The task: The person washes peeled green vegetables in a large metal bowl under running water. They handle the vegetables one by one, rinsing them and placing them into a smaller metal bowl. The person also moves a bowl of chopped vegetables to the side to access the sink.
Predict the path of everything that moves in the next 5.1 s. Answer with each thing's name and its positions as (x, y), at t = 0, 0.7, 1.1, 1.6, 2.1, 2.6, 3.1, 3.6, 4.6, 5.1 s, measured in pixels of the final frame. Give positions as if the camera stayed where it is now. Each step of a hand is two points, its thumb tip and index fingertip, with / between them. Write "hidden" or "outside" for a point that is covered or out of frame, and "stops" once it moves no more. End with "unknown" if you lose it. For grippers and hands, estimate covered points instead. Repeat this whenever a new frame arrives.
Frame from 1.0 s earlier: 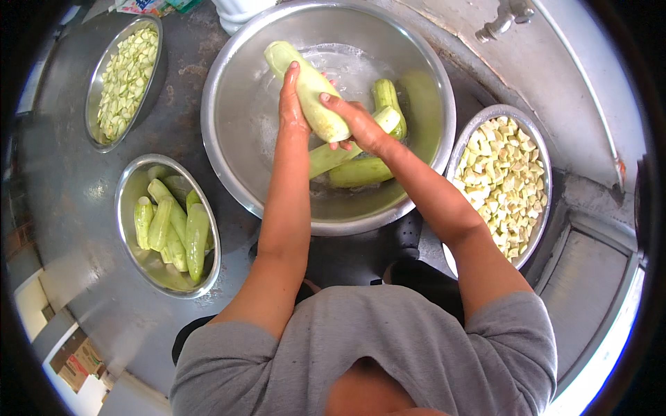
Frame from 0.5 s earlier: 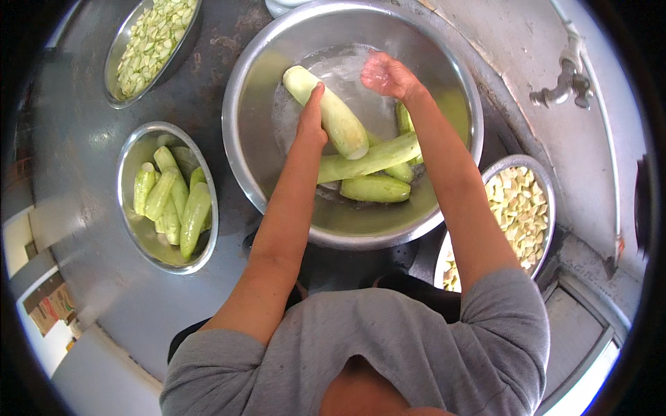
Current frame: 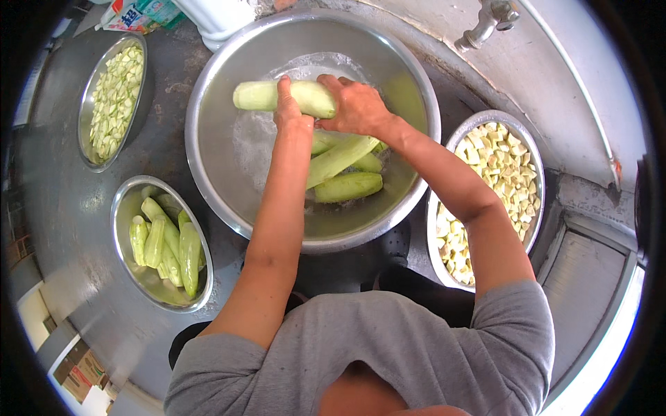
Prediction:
thick pale green zucchini: (289, 98) (270, 109) (271, 122) (268, 114) (275, 126) (272, 125) (275, 133) (287, 118) (280, 121) (300, 126)
left hand: (285, 76)/(292, 87) (257, 96)/(271, 92) (264, 107)/(265, 113) (259, 103)/(274, 103) (261, 115)/(275, 113) (256, 113)/(282, 103) (241, 129)/(273, 118) (259, 106)/(299, 98) (250, 111)/(284, 107) (275, 110)/(300, 113)
right hand: (330, 123)/(324, 83) (313, 77)/(312, 100) (298, 82)/(294, 94) (297, 103)/(305, 118) (295, 87)/(297, 101) (284, 117)/(296, 104) (297, 90)/(297, 98) (316, 138)/(311, 126) (328, 68)/(327, 71) (277, 104)/(278, 86)

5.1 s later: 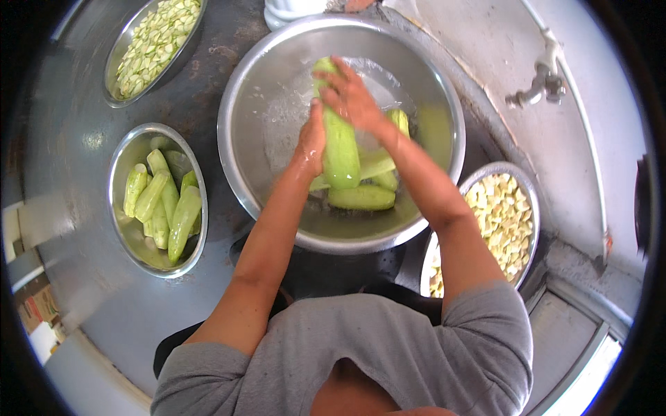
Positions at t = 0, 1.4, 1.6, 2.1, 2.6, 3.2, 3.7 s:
thick pale green zucchini: (337, 125) (127, 227) stops
long slender pale green zucchini: (364, 166) (317, 117) (305, 139) (324, 107) (356, 142) (330, 134) (317, 143)
left hand: (317, 102)/(336, 113) (309, 109)/(292, 121) (310, 114)/(302, 124) (328, 87)/(336, 97) (316, 64)/(329, 67) (318, 105)/(324, 109) (299, 109)/(310, 115)
right hand: (320, 97)/(325, 81) (330, 156)/(341, 133) (354, 94)/(354, 89) (346, 142)/(338, 105) (366, 170)/(348, 151) (341, 142)/(341, 136) (338, 90)/(335, 100)

